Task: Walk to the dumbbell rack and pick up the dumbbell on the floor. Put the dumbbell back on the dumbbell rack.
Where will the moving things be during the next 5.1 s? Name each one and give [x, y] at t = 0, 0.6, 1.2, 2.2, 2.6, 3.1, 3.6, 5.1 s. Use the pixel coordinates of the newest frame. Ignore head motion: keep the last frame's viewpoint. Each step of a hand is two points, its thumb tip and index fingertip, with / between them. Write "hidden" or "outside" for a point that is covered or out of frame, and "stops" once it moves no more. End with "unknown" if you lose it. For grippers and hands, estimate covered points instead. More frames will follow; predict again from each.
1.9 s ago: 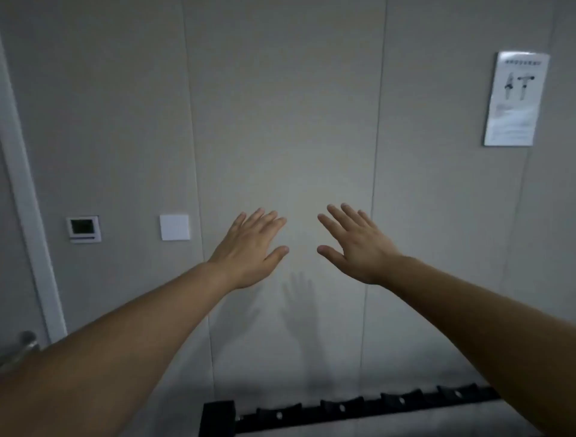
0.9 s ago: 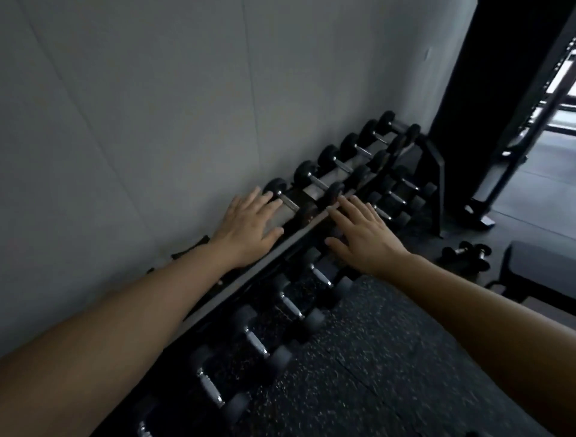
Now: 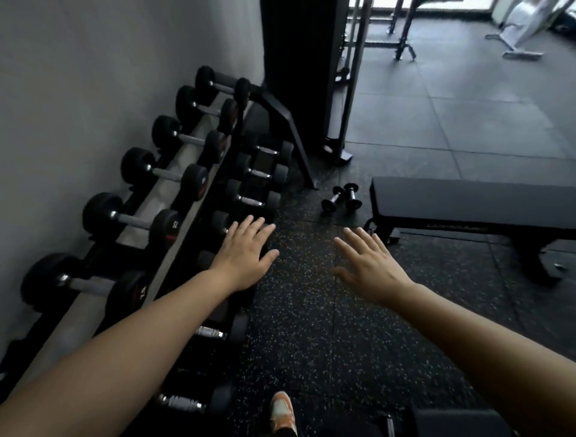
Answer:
small black dumbbell with thin ends: [334, 199] [334, 199] [334, 199] [334, 199] [335, 199] [333, 200] [329, 178] [332, 205]
small black dumbbell with thin ends: [352, 197] [352, 197] [352, 197] [352, 197] [352, 196] [351, 199] [357, 181] [320, 144]
left hand: [276, 249]/[270, 222] [337, 170]/[332, 158] [338, 139]/[334, 132] [339, 172]/[336, 170] [340, 196]/[334, 198] [339, 195]/[336, 199] [332, 172]/[330, 176] [311, 189]/[317, 196]
right hand: [334, 267]/[337, 234] [374, 178]/[378, 165] [368, 148]/[370, 141] [354, 172]/[356, 171] [347, 192]/[352, 193] [348, 192]/[351, 195] [352, 173]/[354, 176] [307, 142]/[311, 144]

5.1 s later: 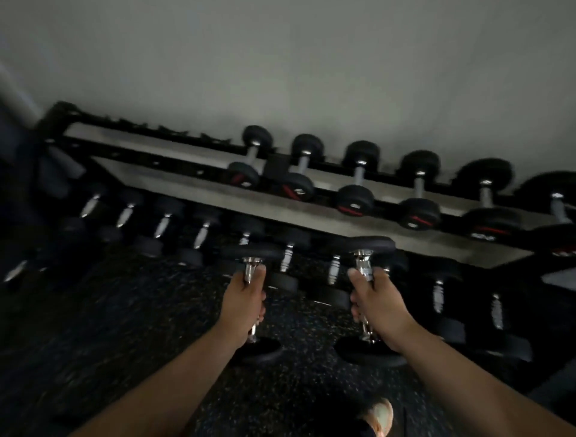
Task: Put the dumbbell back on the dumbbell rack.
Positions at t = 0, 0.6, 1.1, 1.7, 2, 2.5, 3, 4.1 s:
small black dumbbell with thin ends: [252, 302] [75, 285] outside outside outside outside [53, 119] [81, 124]
small black dumbbell with thin ends: [365, 300] [171, 235] [88, 191] [6, 166] [16, 151] [52, 123] [93, 121] [120, 133]
left hand: [262, 266]/[262, 279] [68, 245]/[76, 261] outside outside outside [5, 111]/[4, 118] [64, 108]/[68, 112] [93, 116]/[91, 119]
right hand: [350, 270]/[357, 281] [145, 217]/[157, 225] [59, 177]/[71, 185] outside [3, 138]/[13, 147] [48, 113]/[51, 118] [94, 110]/[96, 117] [121, 122]/[125, 130]

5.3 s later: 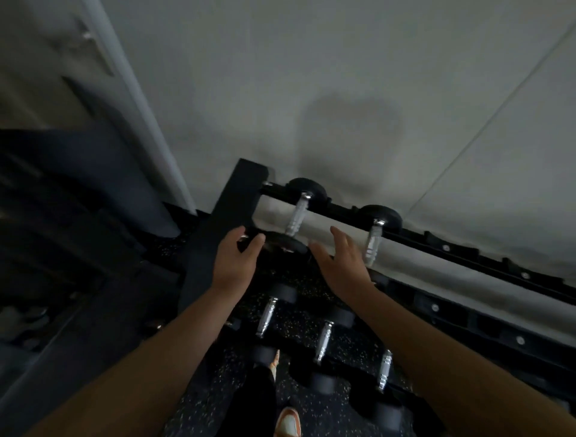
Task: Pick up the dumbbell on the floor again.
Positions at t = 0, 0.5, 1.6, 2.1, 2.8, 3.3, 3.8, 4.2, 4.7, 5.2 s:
black dumbbell with thick ends: [133, 360] [133, 360] [133, 360] [133, 360] [135, 361] [120, 369] [120, 367] [118, 366] [102, 366] [50, 364]
black dumbbell with thick ends: [160, 340] [160, 340] [160, 340] [160, 340] [162, 342] [162, 346] [158, 348] [158, 349] [145, 355] [114, 350]
left hand: [261, 235]/[247, 230] [61, 353]/[55, 347] [65, 365]/[57, 359] [125, 353]/[121, 346] [141, 348]/[143, 345] [124, 355]/[123, 354] [129, 348]/[127, 353] [127, 348]/[125, 352] [111, 345]/[109, 351] [70, 338]/[64, 347]
right hand: [311, 242]/[331, 227] [133, 326]/[178, 286] [102, 366]/[121, 346] [142, 349]/[154, 339] [155, 340]/[164, 335] [152, 336]/[162, 335] [146, 341]/[156, 336] [147, 341]/[156, 337] [134, 345]/[142, 343] [102, 334]/[112, 333]

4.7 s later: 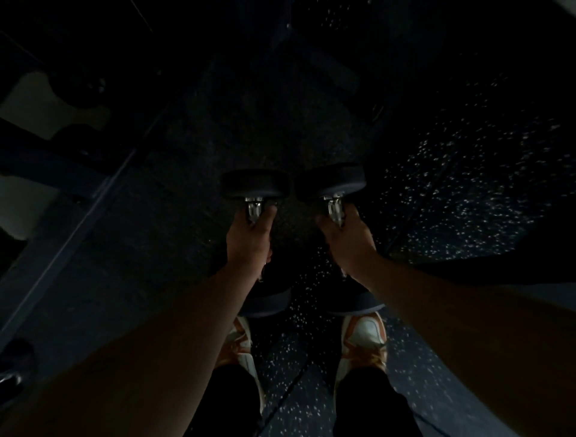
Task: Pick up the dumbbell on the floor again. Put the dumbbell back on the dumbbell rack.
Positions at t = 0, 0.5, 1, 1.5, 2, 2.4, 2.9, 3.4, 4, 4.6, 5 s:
black dumbbell with thick ends: [256, 241] [339, 401] hidden hidden hidden hidden hidden hidden hidden hidden hidden
black dumbbell with thick ends: [341, 241] outside hidden hidden hidden hidden hidden hidden hidden hidden hidden
left hand: [272, 203]/[263, 212] [517, 216]/[407, 275] unknown
right hand: [318, 215]/[330, 213] outside unknown

